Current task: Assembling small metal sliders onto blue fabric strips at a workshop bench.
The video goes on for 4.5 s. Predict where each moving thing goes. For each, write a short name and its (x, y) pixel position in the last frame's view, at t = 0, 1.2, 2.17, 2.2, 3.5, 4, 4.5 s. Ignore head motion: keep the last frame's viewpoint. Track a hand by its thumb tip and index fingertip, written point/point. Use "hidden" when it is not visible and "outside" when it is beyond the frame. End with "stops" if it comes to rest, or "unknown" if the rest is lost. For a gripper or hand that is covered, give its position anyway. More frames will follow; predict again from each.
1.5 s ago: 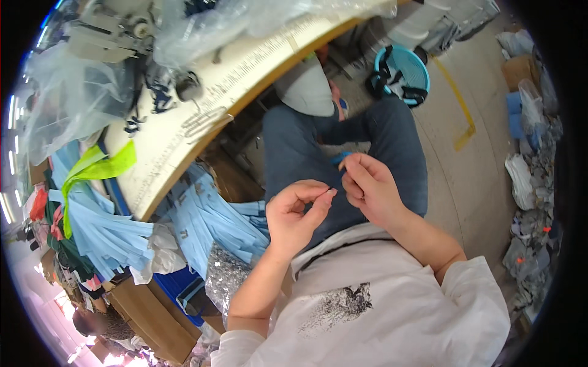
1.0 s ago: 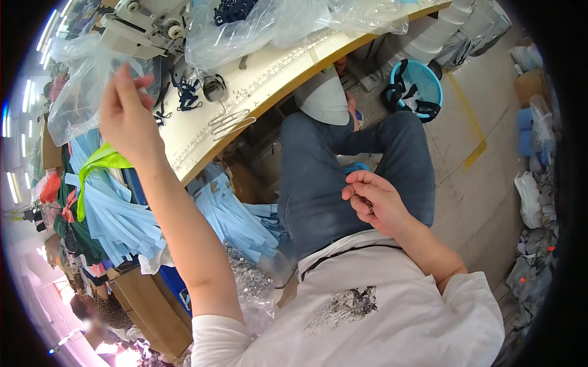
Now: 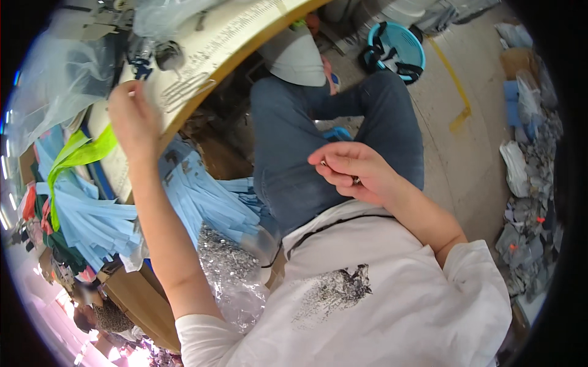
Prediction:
handful of metal sliders: (356, 180) (352, 178) (349, 158) (349, 157) (348, 147) stops
small metal slider: (323, 162) (328, 159) (320, 159) (320, 158) (313, 169) (314, 170) hidden
left hand: (140, 87)/(138, 85) (309, 170)/(309, 169) (312, 174)/(312, 167) (312, 174)/(312, 165) (312, 172)/(310, 166) (322, 179)/(318, 165) (316, 172)/(314, 161)
right hand: (332, 158)/(315, 162) (336, 147)/(324, 158) (328, 163)/(324, 158) (327, 164)/(324, 158) (331, 148)/(327, 154) stops

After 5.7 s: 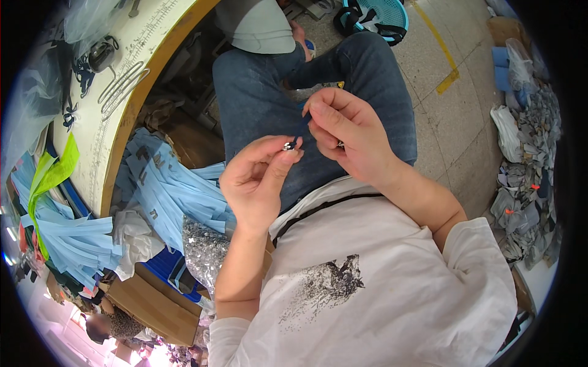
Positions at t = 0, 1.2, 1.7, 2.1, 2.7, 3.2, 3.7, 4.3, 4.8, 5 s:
handful of metal sliders: (340, 144) (341, 145) (340, 145) (344, 146) (351, 148) (332, 153) (333, 167) (338, 157) stops
navy zipper pull cord: (300, 130) (300, 126) (307, 129) (311, 124) (307, 124) hidden hidden hidden hidden hidden
small metal slider: (288, 146) (280, 141) (301, 144) (303, 139) (290, 142) hidden hidden hidden hidden hidden
navy zipper pull cord: hidden hidden hidden hidden hidden hidden (99, 78) (176, 166) (247, 163) (248, 156)
left hand: (292, 154)/(282, 135) (288, 148)/(279, 135) (297, 156)/(299, 135) (302, 150)/(299, 125) (302, 152)/(285, 132) unknown
right hand: (320, 106)/(309, 112) (323, 102)/(313, 113) (321, 101)/(313, 114) (327, 104)/(317, 112) (332, 102)/(317, 109) (312, 128)/(304, 130) (300, 148)/(283, 158) (311, 126)/(292, 134) (314, 127)/(297, 130) (312, 130)/(298, 134)

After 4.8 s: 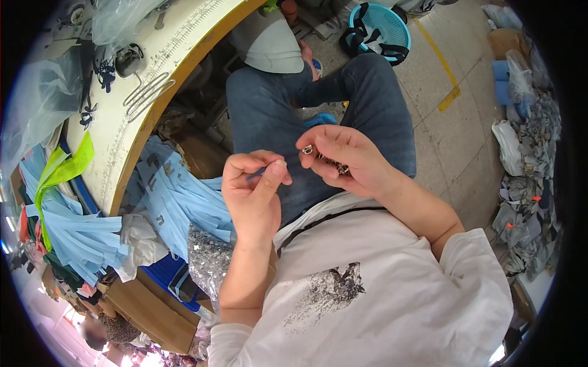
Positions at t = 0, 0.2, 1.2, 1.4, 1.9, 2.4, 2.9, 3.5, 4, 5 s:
handful of metal sliders: (341, 168) (339, 171) (335, 150) (335, 152) (336, 150) (336, 152) (332, 149) (334, 150) hidden hidden
navy zipper pull cord: (257, 172) (258, 167) (300, 159) hidden hidden hidden (290, 164) (296, 156) (301, 150) (300, 159)
small metal slider: (308, 150) (309, 150) (304, 154) (301, 153) (299, 154) (299, 155) (300, 155) (300, 158) (295, 163) hidden
left hand: (277, 167)/(262, 157) (278, 164)/(267, 153) (294, 165)/(290, 162) (294, 165)/(290, 162) (289, 163)/(287, 159) (289, 163)/(288, 161) (295, 167)/(291, 152) (294, 167)/(294, 157) (293, 170)/(286, 162) (295, 174)/(290, 158)
right hand: (319, 142)/(303, 145) (317, 145)/(304, 148) (314, 157)/(310, 151) (308, 161)/(307, 151) (305, 164)/(302, 153) (306, 167)/(304, 154) (309, 161)/(304, 152) (309, 160)/(305, 155) (312, 145)/(308, 141) (317, 149)/(315, 142)

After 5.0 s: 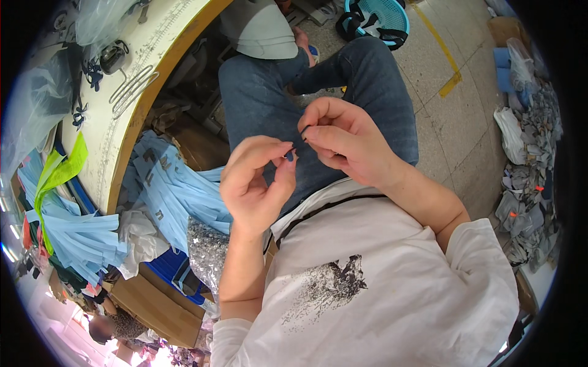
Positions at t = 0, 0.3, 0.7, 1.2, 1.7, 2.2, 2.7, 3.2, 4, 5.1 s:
handful of metal sliders: hidden (325, 131) (331, 131) (334, 139) (331, 129) hidden hidden hidden hidden hidden
navy zipper pull cord: (295, 147) (297, 141) (294, 137) (288, 139) (292, 137) (300, 137) (294, 140) (299, 133) (301, 129) (313, 122)
small metal slider: hidden hidden (280, 148) (280, 146) (279, 145) (293, 150) (282, 147) (291, 152) (282, 140) (295, 143)
left hand: (290, 162)/(284, 145) (286, 154)/(285, 143) (290, 153)/(283, 138) (277, 149)/(275, 134) (286, 153)/(278, 135) (289, 155)/(292, 140) (298, 150)/(284, 131) (295, 155)/(288, 142) (289, 154)/(270, 127) (304, 150)/(290, 135)
right hand: (312, 135)/(310, 128) (311, 145)/(309, 136) (307, 139)/(305, 132) (308, 145)/(304, 140) (309, 132)/(303, 136) (313, 121)/(305, 128) (307, 126)/(301, 134) (311, 117)/(302, 124) (320, 110)/(315, 118) (334, 100)/(324, 108)

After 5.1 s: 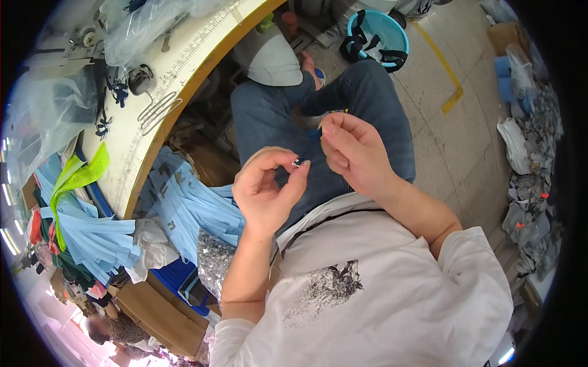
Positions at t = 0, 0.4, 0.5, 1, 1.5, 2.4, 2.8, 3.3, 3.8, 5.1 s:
handful of metal sliders: hidden hidden (346, 161) (330, 173) hidden hidden (332, 157) (335, 159) (329, 159) (336, 157)
small metal slider: (297, 162) (294, 166) (285, 158) hidden hidden hidden hidden hidden hidden hidden
navy zipper pull cord: hidden hidden hidden hidden (127, 99) (289, 177) (301, 178) (300, 172) (299, 167) (292, 181)
small metal slider: hidden hidden hidden hidden hidden (307, 159) (303, 165) (301, 167) (298, 172) (295, 177)
left hand: (304, 169)/(292, 156) (304, 174)/(290, 161) (285, 160)/(268, 147) (66, 92)/(64, 85) (120, 100)/(118, 100) (280, 184)/(276, 169) (294, 186)/(289, 178) (294, 180)/(291, 173) (298, 179)/(292, 165) (297, 185)/(287, 175)
right hand: (329, 125)/(322, 132) (332, 127)/(323, 134) (329, 129)/(324, 136) (312, 151)/(305, 162) (302, 167)/(292, 175) (317, 153)/(303, 151) (312, 173)/(312, 163) (310, 178)/(305, 166) (307, 165)/(305, 165) (309, 164)/(307, 154)

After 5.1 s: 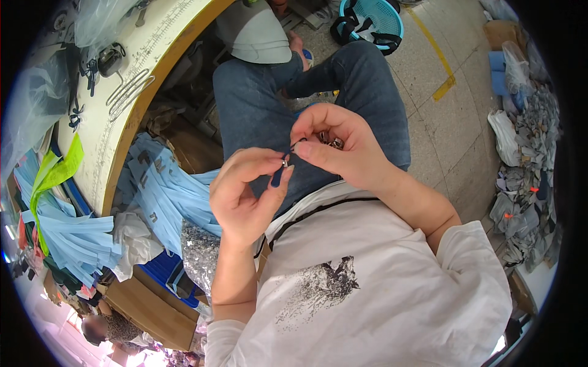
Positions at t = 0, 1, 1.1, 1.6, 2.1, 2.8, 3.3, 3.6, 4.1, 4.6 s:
handful of metal sliders: (332, 140) (334, 145) (332, 151) (330, 140) (327, 149) (324, 158) (315, 160) (322, 163) (329, 161) (338, 158)
navy zipper pull cord: (281, 168) (285, 155) (282, 157) (296, 146) (299, 134) hidden hidden hidden hidden hidden
navy zipper pull cord: hidden hidden hidden hidden hidden hidden (94, 80) (139, 97) (280, 158) (279, 147)
left hand: (287, 172)/(276, 161) (285, 167)/(279, 156) (284, 167)/(277, 154) (287, 168)/(281, 150) (294, 169)/(283, 148) unknown
right hand: (301, 148)/(299, 137) (299, 156)/(298, 139) (298, 165)/(295, 151) (301, 151)/(300, 145) (310, 125)/(306, 125) (306, 143)/(302, 136) (296, 136)/(289, 153) (302, 140)/(289, 149) (313, 134)/(299, 139) (309, 134)/(294, 132)

